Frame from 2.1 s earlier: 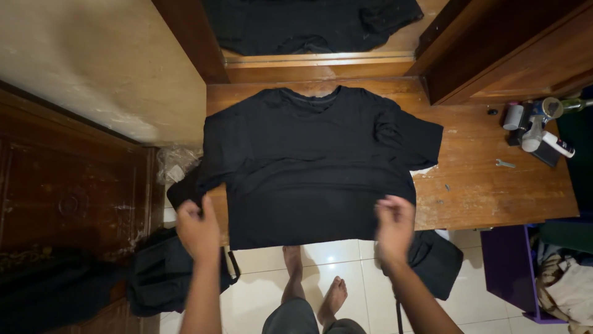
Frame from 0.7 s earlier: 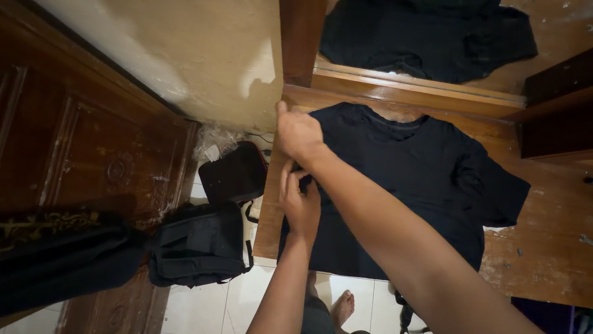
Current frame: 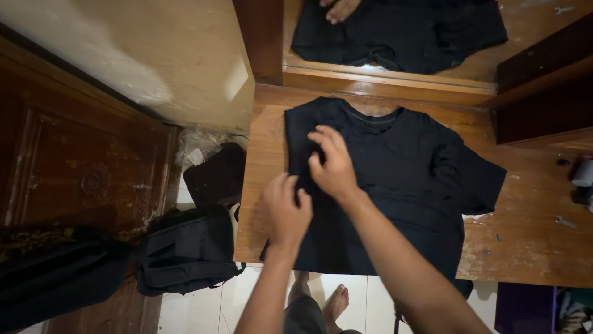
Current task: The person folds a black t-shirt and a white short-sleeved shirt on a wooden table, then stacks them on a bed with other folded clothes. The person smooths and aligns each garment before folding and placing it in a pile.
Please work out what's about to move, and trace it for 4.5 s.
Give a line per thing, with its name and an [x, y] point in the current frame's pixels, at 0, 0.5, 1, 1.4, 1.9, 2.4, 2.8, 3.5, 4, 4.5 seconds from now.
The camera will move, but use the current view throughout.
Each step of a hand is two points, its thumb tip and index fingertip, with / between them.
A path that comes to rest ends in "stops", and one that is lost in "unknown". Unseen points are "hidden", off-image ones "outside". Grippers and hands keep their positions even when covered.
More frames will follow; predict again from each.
black t-shirt: [372, 190] [374, 190] [375, 193] [377, 190] [371, 190] [377, 190] [361, 189] [359, 189] [364, 191] [355, 190]
left hand: [304, 190]/[293, 176] [295, 279]/[288, 266] [307, 216]/[297, 203] [322, 225]/[308, 194] [322, 257]/[318, 228] [352, 267]/[353, 251] [460, 271]/[437, 261] [427, 277]/[425, 266] [423, 263]/[419, 253] [416, 252]/[405, 256]
right hand: [318, 154]/[317, 135] [305, 171]/[306, 146] [296, 178]/[288, 158] [289, 156]/[288, 126] [307, 132]/[300, 105] [408, 189]/[418, 171] [493, 203]/[494, 200] [486, 176]/[487, 172] [490, 165]/[493, 156] [416, 119]/[426, 102]

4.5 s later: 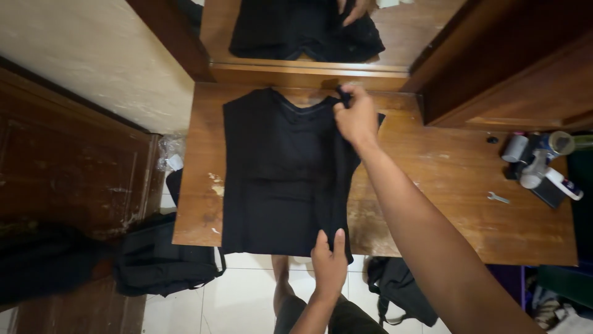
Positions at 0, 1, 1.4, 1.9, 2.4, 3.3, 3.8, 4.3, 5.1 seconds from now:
black t-shirt: [289, 174] [289, 171] [286, 175] [292, 174] [294, 175] [288, 187] [288, 165] [297, 148] [297, 149]
left hand: [343, 229]/[339, 236] [354, 231]/[347, 199] [356, 242]/[338, 209] [346, 224]/[337, 193] [272, 263]/[263, 256] [236, 258]/[240, 262] [229, 180]/[229, 190] [287, 127]/[279, 118] [241, 136]/[225, 118]
right hand: [338, 104]/[347, 88] [332, 145]/[330, 118] [326, 126]/[332, 100] [328, 131]/[324, 106] [356, 188]/[369, 171] [327, 258]/[322, 255] [357, 206]/[358, 209] [328, 131]/[329, 125] [365, 155]/[377, 137]

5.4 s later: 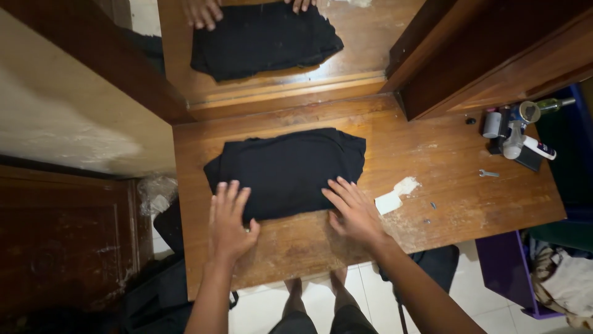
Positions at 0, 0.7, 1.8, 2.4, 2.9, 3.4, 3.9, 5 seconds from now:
black t-shirt: [289, 173] [310, 204] [305, 207] [299, 214] [326, 278] outside outside outside
left hand: [247, 217]/[241, 189] [238, 199]/[240, 181] [270, 205]/[248, 181] [259, 196]/[253, 183] [293, 261]/[297, 250] outside outside outside
right hand: [336, 213]/[328, 191] [372, 183]/[365, 168] [366, 195]/[383, 172] [334, 199]/[332, 179] [370, 303]/[379, 285] outside outside outside

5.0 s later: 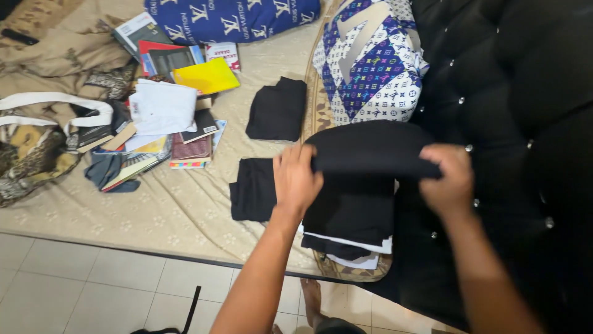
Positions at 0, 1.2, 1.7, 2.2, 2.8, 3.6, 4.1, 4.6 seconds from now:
black t-shirt: [371, 153] [339, 182] [339, 182] [339, 182] [339, 182] [339, 182] hidden hidden
white short-sleeved shirt: [163, 108] [163, 108] [167, 104] [170, 108] [156, 154] [183, 267] outside outside
left hand: [317, 173]/[314, 155] [218, 228]/[223, 244] [184, 250]/[185, 262] unknown
right hand: [432, 169]/[427, 156] [232, 190]/[231, 187] [182, 127]/[178, 107] [188, 121]/[187, 109] [174, 165]/[176, 165] [222, 278]/[215, 254] outside outside

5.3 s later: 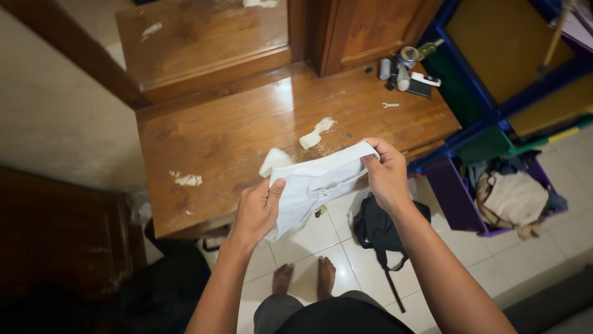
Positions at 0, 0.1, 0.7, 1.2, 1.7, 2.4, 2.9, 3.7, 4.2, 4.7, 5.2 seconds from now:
white short-sleeved shirt: [310, 188] [316, 189] [320, 187] [303, 161] [275, 149] [283, 149] [281, 150] [280, 150] [289, 165] [283, 147] [257, 158]
left hand: [285, 182]/[285, 182] [287, 188]/[282, 188] [238, 220]/[235, 215] [216, 181]/[213, 179] [204, 153]/[201, 160] [255, 174]/[240, 157] [209, 179]/[186, 169] [218, 178]/[203, 166] [270, 146]/[261, 142] [234, 133]/[230, 134] [180, 144]/[170, 141]
right hand: [361, 153]/[354, 147] [357, 153]/[351, 148] [392, 123]/[386, 120] [378, 104]/[372, 108] [303, 110]/[315, 86] [278, 169]/[277, 147] [296, 156]/[300, 135] [329, 135]/[325, 128] [311, 147]/[312, 144] [344, 142]/[312, 118] [346, 119]/[341, 113]

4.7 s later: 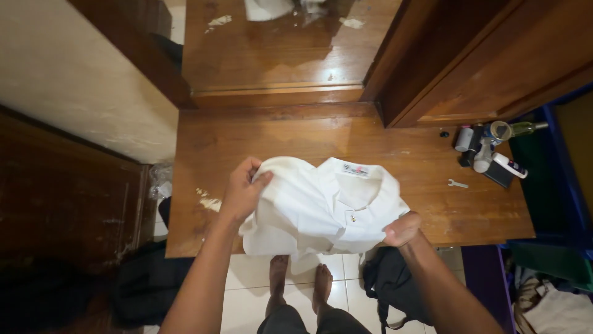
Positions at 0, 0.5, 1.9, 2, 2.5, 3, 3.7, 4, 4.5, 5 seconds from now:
white short-sleeved shirt: [320, 209] [288, 211] [307, 183] [305, 183] [306, 182] [304, 185] [305, 176] [303, 181] [306, 177] [303, 177]
left hand: [270, 174]/[266, 173] [209, 182]/[199, 174] [271, 225]/[259, 210] [281, 234]/[269, 216] [280, 234]/[265, 213] [230, 161]/[194, 142] [267, 158]/[255, 139] [251, 163]/[235, 141] [254, 170]/[235, 154] [188, 160]/[177, 161]
right hand: [394, 231]/[363, 183] [399, 188]/[395, 178] [337, 232]/[337, 219] [316, 238]/[321, 227] [313, 225]/[318, 219] [305, 191]/[311, 166] stops

